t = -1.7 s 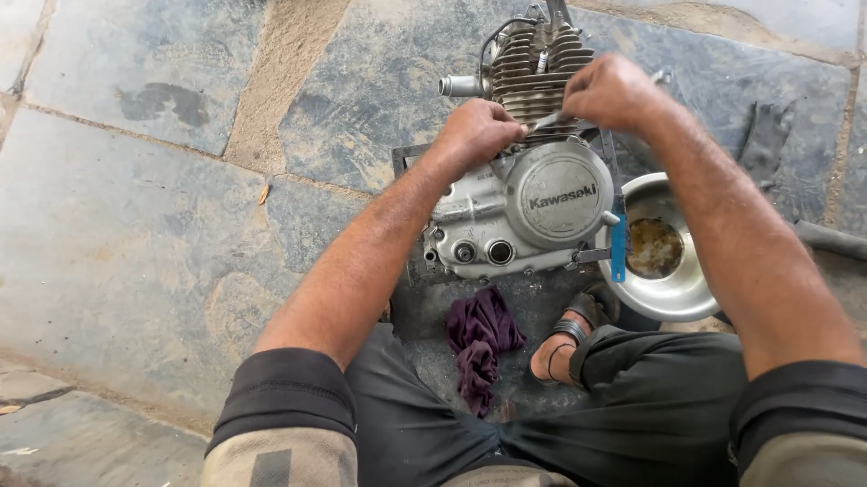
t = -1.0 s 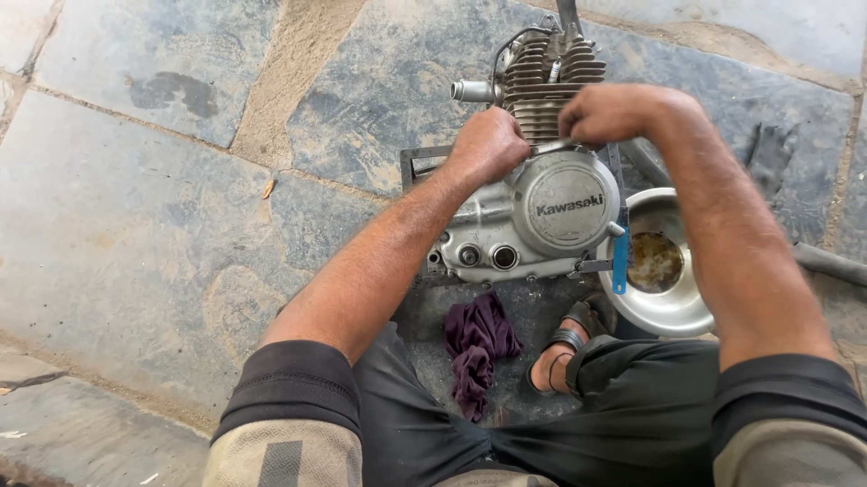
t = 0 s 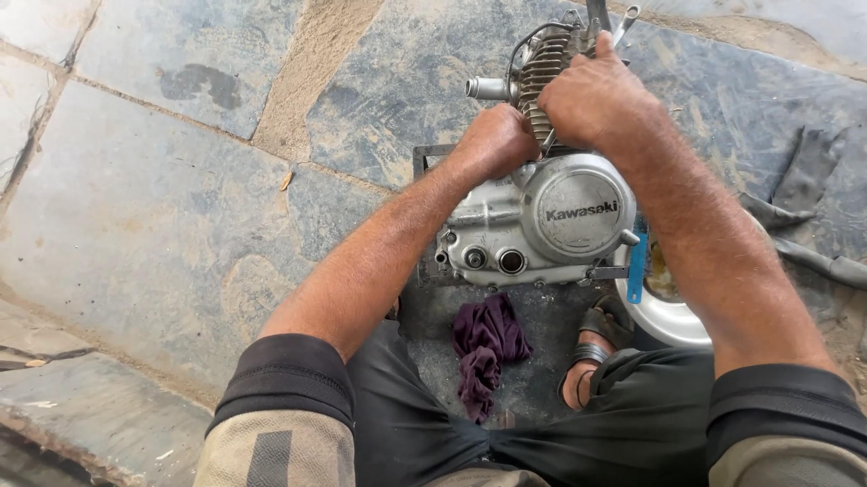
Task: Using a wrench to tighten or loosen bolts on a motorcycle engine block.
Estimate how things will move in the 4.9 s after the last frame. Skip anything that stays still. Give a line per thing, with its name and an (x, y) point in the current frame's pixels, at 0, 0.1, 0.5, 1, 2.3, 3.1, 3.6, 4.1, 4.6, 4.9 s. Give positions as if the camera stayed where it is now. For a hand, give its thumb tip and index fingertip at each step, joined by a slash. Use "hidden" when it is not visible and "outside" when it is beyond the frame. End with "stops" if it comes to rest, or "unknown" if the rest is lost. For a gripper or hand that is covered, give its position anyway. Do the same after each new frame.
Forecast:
silver ring wrench: (588, 81) (590, 91) (599, 141) (571, 86) (586, 97) (558, 70) (610, 137) (578, 83) (612, 136) (612, 118)
right hand: (574, 128)/(558, 124) (573, 128)/(557, 131) (597, 153)/(583, 142) (582, 118)/(555, 117) (583, 133)/(586, 126) (553, 95)/(547, 94) (626, 163)/(610, 155) (580, 103)/(574, 99) (603, 165)/(601, 155) (606, 151)/(592, 137)

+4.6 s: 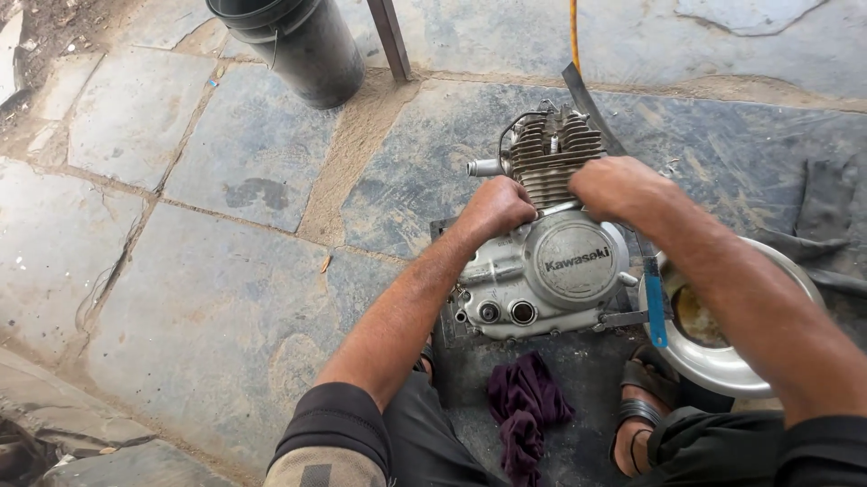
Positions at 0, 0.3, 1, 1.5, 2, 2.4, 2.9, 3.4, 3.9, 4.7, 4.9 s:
silver ring wrench: (596, 195) (594, 180) (538, 154) (534, 151) (559, 166) (582, 191) (527, 156) (587, 184) (520, 153) (534, 154) (532, 160)
left hand: (531, 216)/(528, 216) (536, 216)/(539, 214) (517, 215)/(510, 218) (515, 207)/(509, 213) (511, 209)/(508, 216) (523, 213)/(528, 207) (516, 208)/(508, 212) (519, 212)/(527, 212) (515, 211)/(509, 208) (521, 213)/(514, 214) (523, 214)/(510, 213)
right hand: (593, 221)/(590, 212) (594, 209)/(580, 197) (529, 179)/(525, 177) (528, 184)/(523, 183) (549, 189)/(543, 187) (579, 206)/(574, 205) (530, 179)/(519, 174) (577, 201)/(574, 201) (523, 170)/(512, 167) (546, 178)/(534, 170) (534, 170)/(521, 164)

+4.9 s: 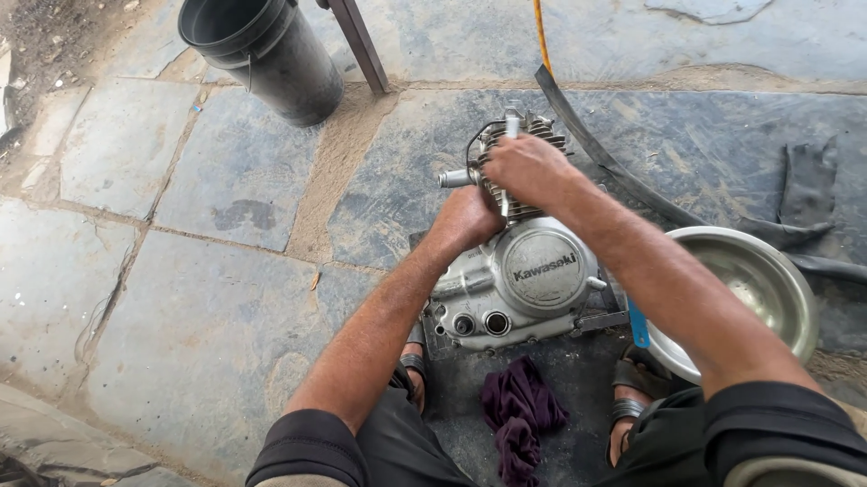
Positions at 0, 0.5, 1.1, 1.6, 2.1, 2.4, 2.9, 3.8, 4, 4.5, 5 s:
silver ring wrench: (508, 164) (558, 172) (550, 169) (534, 160) (537, 163) (568, 195) (524, 160) (537, 163) (499, 158) (567, 196) (531, 159)
left hand: (503, 218)/(491, 218) (504, 212)/(503, 213) (504, 217)/(500, 221) (503, 212)/(500, 211) (501, 220)/(498, 219) (509, 220)/(509, 217) (500, 223)/(497, 221) (508, 220)/(502, 216) (499, 217)/(492, 213) (504, 219)/(504, 218) (506, 215)/(494, 215)
right hand: (510, 174)/(498, 169) (551, 185)/(550, 184) (544, 184)/(537, 176) (535, 182)/(533, 177) (541, 182)/(529, 172) (563, 211)/(554, 204) (536, 182)/(527, 175) (536, 189)/(532, 192) (505, 184)/(499, 181) (551, 210)/(550, 204) (531, 188)/(525, 182)

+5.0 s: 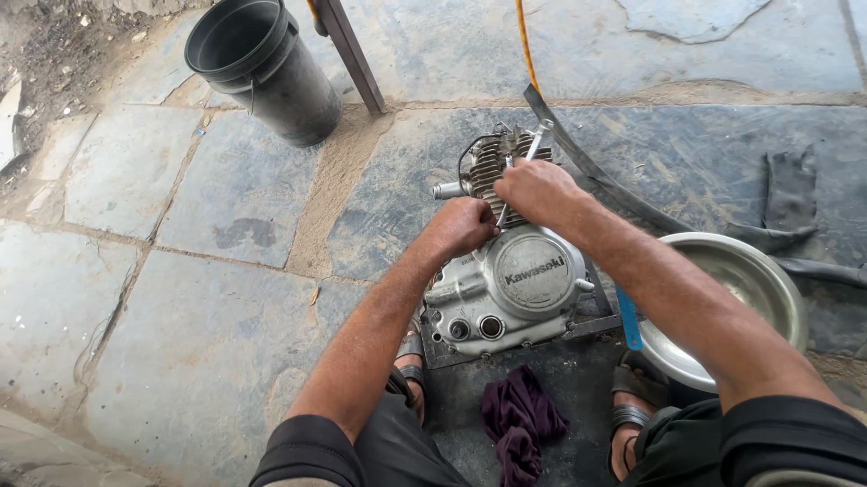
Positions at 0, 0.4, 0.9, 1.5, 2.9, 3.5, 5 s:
silver ring wrench: (523, 174) (488, 176) (554, 201) (506, 174) (563, 213) (511, 175) (560, 210)
right hand: (524, 202)/(518, 197) (488, 199)/(478, 193) (538, 217)/(537, 215) (509, 199)/(504, 195) (549, 221)/(544, 215) (516, 195)/(499, 192) (555, 229)/(546, 224)

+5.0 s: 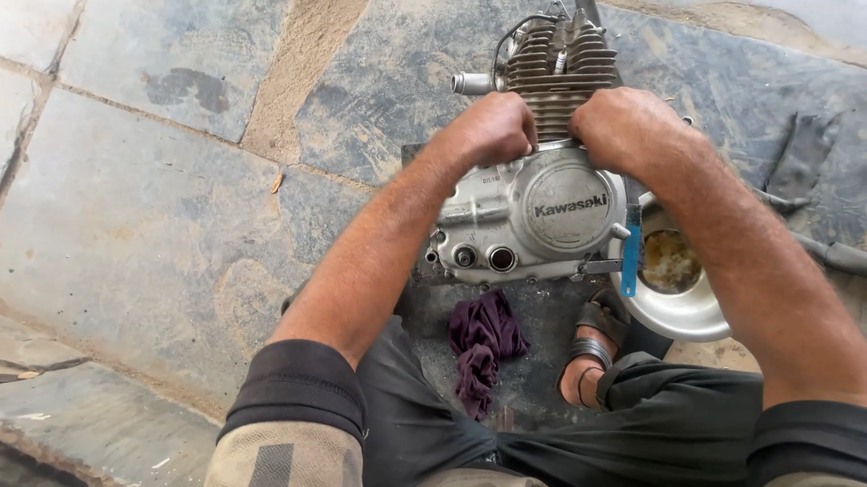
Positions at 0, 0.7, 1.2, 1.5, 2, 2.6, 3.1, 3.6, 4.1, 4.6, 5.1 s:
silver ring wrench: (610, 135) (593, 129) (620, 111) (585, 94) (600, 134) (571, 89) (610, 134) (551, 74) (587, 79) (574, 87) (598, 140)
left hand: (520, 142)/(529, 143) (505, 142)/(527, 142) (542, 155)/(536, 155) (532, 163)/(529, 160) (528, 148)/(523, 153) (525, 148)/(517, 157) (531, 151)/(534, 152) (523, 147)/(516, 155) (527, 143)/(523, 146) (521, 156)/(516, 156) (535, 157)/(532, 153)
right hand: (598, 157)/(587, 149) (592, 140)/(564, 129) (604, 123)/(585, 119) (581, 126)/(558, 124) (582, 145)/(579, 150) (569, 121)/(555, 124) (596, 148)/(585, 147) (556, 117)/(552, 116) (576, 115)/(552, 121) (559, 123)/(539, 128) (573, 151)/(559, 148)

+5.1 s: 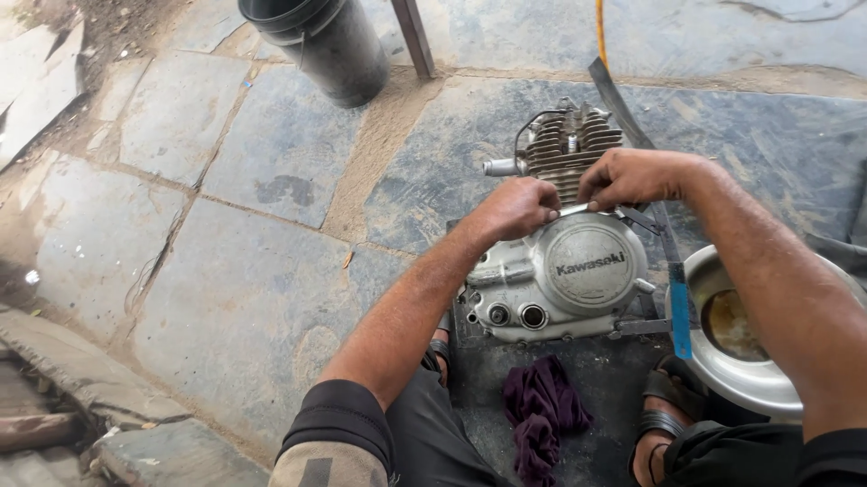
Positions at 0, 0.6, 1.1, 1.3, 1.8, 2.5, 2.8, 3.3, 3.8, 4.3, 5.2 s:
silver ring wrench: (614, 199) (608, 162) (582, 146) (551, 150) (604, 186) (589, 167) (574, 166) (642, 196) (586, 168) (605, 202) (569, 166)
left hand: (556, 217)/(554, 214) (546, 204)/(547, 202) (543, 212)/(546, 211) (540, 212)/(535, 209) (536, 206)/(547, 202) (545, 213)/(542, 210) (538, 223)/(539, 220) (567, 212)/(568, 209) (552, 227)/(552, 226) (537, 218)/(538, 219) (532, 216)/(534, 215)
right hand: (590, 210)/(579, 208) (639, 127)/(637, 114) (591, 97)/(593, 74) (543, 109)/(550, 75) (642, 169)/(635, 175) (601, 155)/(599, 155) (583, 148)/(582, 153) (651, 208)/(638, 184) (592, 176)/(587, 173) (598, 207)/(598, 204) (566, 175)/(561, 172)

